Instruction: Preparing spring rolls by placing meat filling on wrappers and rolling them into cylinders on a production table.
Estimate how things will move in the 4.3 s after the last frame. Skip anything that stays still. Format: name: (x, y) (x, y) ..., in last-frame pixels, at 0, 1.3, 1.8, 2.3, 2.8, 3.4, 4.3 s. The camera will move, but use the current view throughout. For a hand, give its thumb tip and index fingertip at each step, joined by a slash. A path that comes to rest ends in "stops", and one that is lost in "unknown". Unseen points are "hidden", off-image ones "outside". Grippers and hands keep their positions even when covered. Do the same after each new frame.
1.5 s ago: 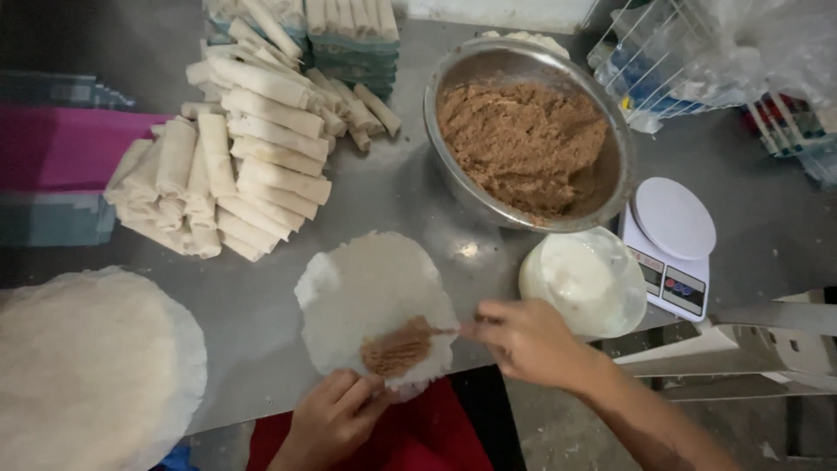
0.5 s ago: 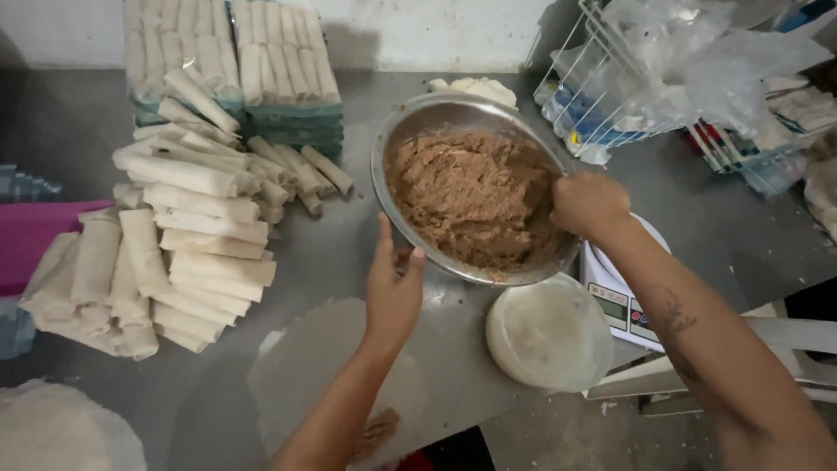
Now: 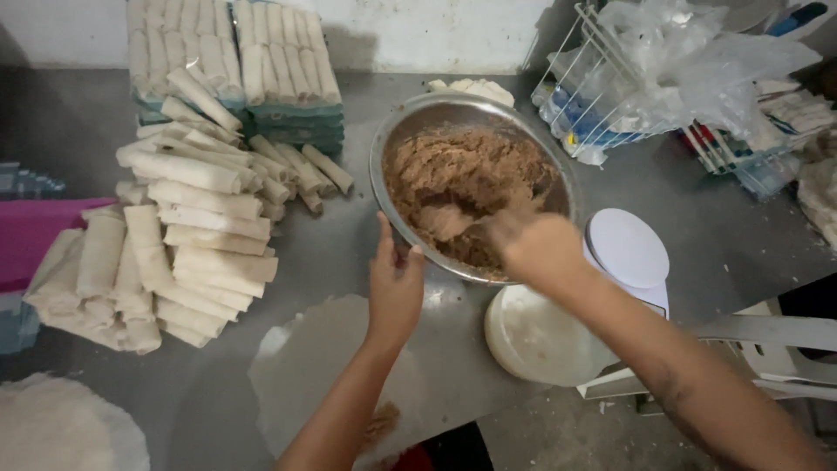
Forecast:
metal fork: (481, 222) (501, 212) (526, 134) (455, 167) (531, 163) (505, 176) (488, 154)
right hand: (503, 242)/(501, 237) (523, 222)/(522, 221) (553, 141)/(548, 135) (478, 169)/(451, 162) (566, 179)/(568, 166) (522, 191)/(506, 176) (508, 167)/(504, 163)

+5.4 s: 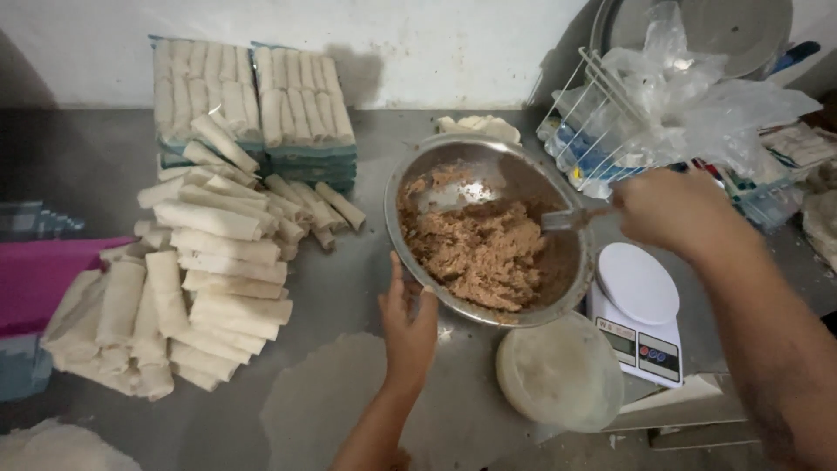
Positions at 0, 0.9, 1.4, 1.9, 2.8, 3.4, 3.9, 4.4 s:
metal fork: (588, 215) (449, 179) (536, 256) (539, 178) (552, 274) (549, 238) (532, 255) (563, 197)
right hand: (642, 216)/(628, 216) (456, 174)/(465, 159) (566, 264)/(534, 257) (556, 199)/(558, 186) (566, 283)/(563, 270) (567, 244)/(577, 246) (564, 268)/(555, 262) (581, 219)/(569, 202)

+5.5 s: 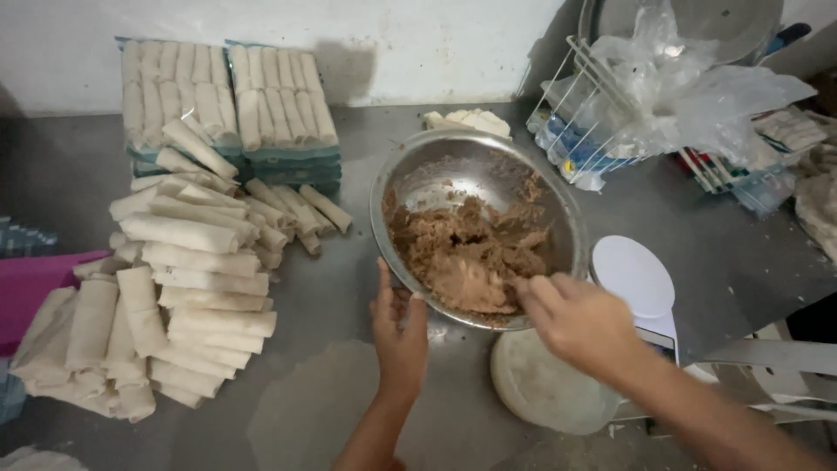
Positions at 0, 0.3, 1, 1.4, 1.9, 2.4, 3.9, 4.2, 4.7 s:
metal fork: (507, 285) (545, 179) (541, 248) (533, 240) (518, 263) (534, 219) (522, 181) (465, 206) (515, 220)
right hand: (545, 300)/(527, 279) (567, 187)/(564, 180) (571, 253)/(576, 266) (564, 261)/(533, 241) (585, 320)/(540, 268) (553, 251)/(564, 238) (542, 182)/(550, 195) (485, 209)/(481, 221) (529, 229)/(525, 228)

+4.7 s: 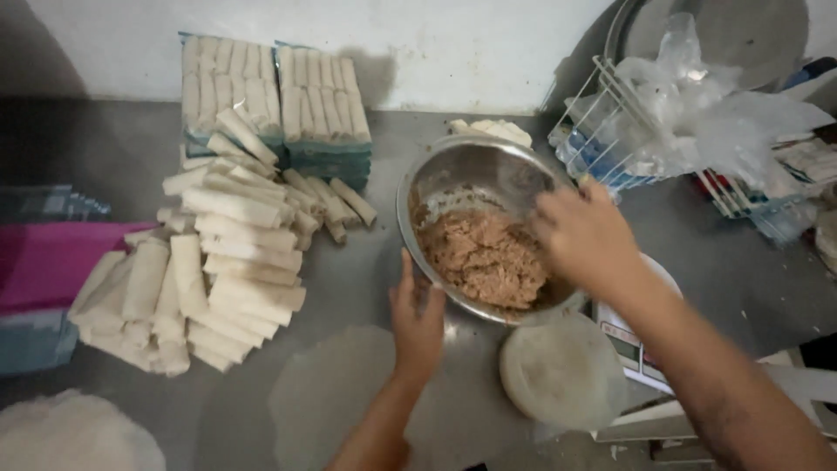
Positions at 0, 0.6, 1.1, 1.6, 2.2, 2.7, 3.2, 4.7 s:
metal fork: (536, 220) (562, 291) stops
spring roll wrapper: hidden (352, 408) (350, 402) (350, 393) (359, 386) (358, 392) (358, 386) (381, 424)
left hand: (435, 289)/(399, 255) outside (353, 464)/(373, 445) (347, 464)/(332, 437) (352, 462)/(362, 435) (346, 433)/(366, 426) (344, 410)/(353, 403) (355, 457)/(364, 439)
right hand: (549, 230)/(545, 229) outside/(416, 457) (387, 454)/(382, 439) (406, 438)/(396, 419) (387, 450)/(383, 434) (385, 439)/(379, 441) (387, 409)/(379, 411) outside/(368, 402)

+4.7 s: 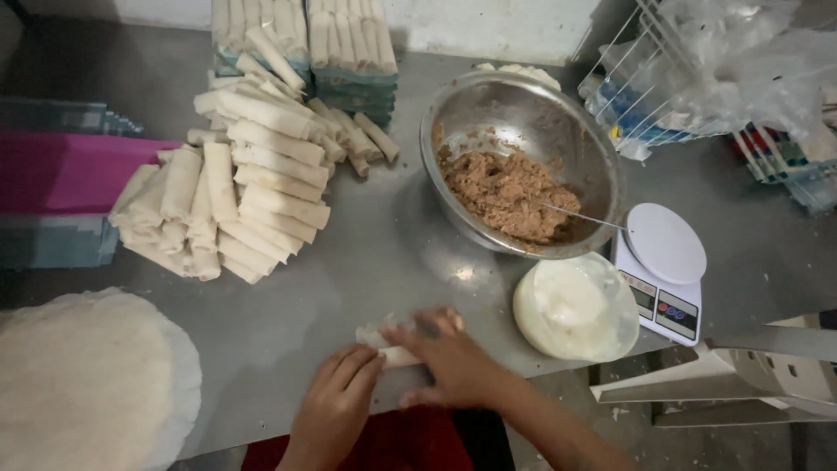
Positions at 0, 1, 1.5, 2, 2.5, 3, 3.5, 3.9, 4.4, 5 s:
metal fork: (582, 217) (582, 217) (582, 217) (582, 217) (582, 217) (582, 217) (582, 217) (582, 217) (562, 214) (593, 209)
spring roll wrapper: (396, 351) (390, 339) (386, 320) (372, 346) (149, 206) (146, 198) stops
spring roll wrapper: (89, 386) (89, 386) (89, 386) (89, 386) (89, 386) (23, 419) (332, 403) (374, 354) (374, 337) (384, 339)
left hand: (371, 375)/(381, 358) (362, 338)/(378, 329) (360, 340)/(379, 308) (359, 357)/(365, 312) (187, 228)/(155, 222) (145, 399)/(139, 398) (223, 360)/(268, 377) (330, 391)/(302, 336) (378, 411)/(386, 391) (383, 426)/(392, 415)
right hand: (399, 408)/(385, 329) (411, 341)/(409, 333) (396, 327)/(380, 311) (388, 349)/(374, 327) (378, 372)/(372, 358) (336, 355)/(330, 328) (359, 352)/(345, 284) (373, 366)/(371, 335) (583, 236)/(570, 204) (655, 220)/(617, 209)

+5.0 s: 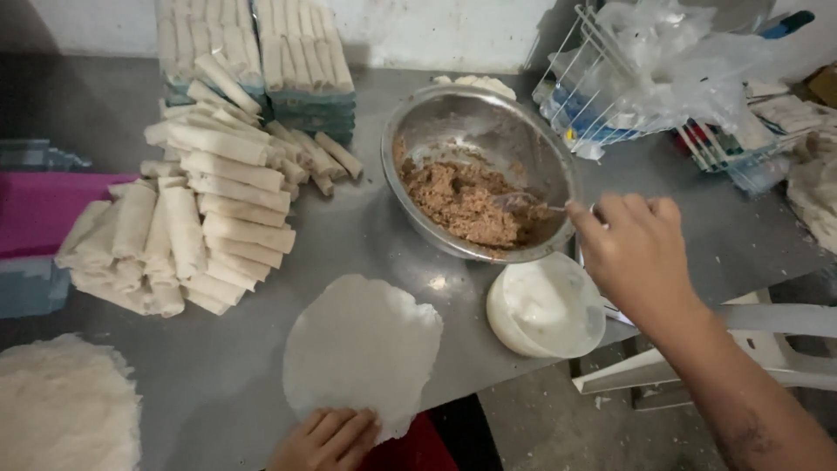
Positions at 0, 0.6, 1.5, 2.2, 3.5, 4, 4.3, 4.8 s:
metal fork: (552, 208) (455, 320) (444, 365) (418, 355) (556, 218) stops
spring roll wrapper: (361, 357) (361, 357) (361, 357) (361, 357) (362, 345) (363, 340) (361, 337) (375, 329)
left hand: (370, 441)/(378, 428) (374, 431)/(374, 420) (296, 389)/(315, 337) (302, 385)/(317, 335) (339, 415)/(364, 387) (320, 413)/(339, 376) (343, 404)/(339, 399) (349, 395)/(362, 367)
right hand: (609, 214)/(574, 207) (503, 324)/(472, 322) (484, 366)/(456, 370) (460, 362)/(440, 358) (391, 397)/(385, 384) (408, 374)/(400, 370) (407, 377)/(393, 360) (416, 373)/(399, 360)

